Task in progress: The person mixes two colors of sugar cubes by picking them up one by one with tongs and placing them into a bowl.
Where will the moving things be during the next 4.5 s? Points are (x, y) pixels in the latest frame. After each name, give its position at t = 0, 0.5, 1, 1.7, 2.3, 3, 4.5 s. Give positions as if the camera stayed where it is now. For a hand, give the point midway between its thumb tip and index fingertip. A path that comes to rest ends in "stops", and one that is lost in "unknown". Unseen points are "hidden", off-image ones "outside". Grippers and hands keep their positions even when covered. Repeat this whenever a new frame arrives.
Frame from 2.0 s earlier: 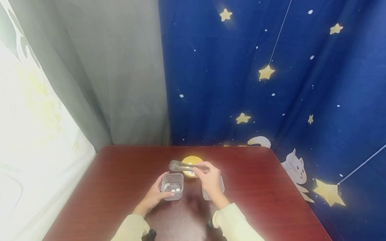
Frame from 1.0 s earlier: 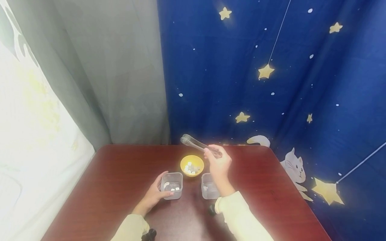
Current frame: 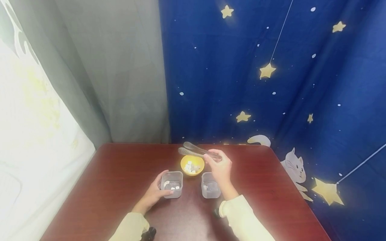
metal tongs: (200, 153) (190, 165) (182, 178) (181, 179) (186, 175) (195, 165) (202, 158)
right hand: (203, 153) (194, 161) (183, 173) (180, 178) (187, 173) (197, 165) (205, 159)

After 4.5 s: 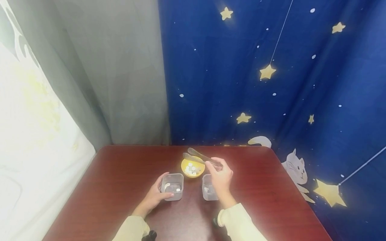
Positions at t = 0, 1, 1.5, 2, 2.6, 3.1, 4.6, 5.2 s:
metal tongs: (203, 159) (183, 178) (183, 178) (183, 179) (182, 180) (183, 179) (203, 147) (207, 151)
right hand: (206, 160) (186, 175) (186, 174) (183, 175) (180, 178) (182, 175) (208, 147) (212, 151)

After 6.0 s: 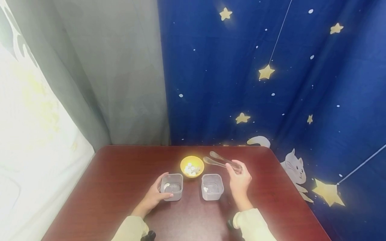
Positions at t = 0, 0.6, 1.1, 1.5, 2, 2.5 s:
metal tongs: (223, 162) (226, 171) (225, 171) stops
right hand: (227, 163) (228, 171) (228, 171) (225, 170) (225, 171) (224, 177)

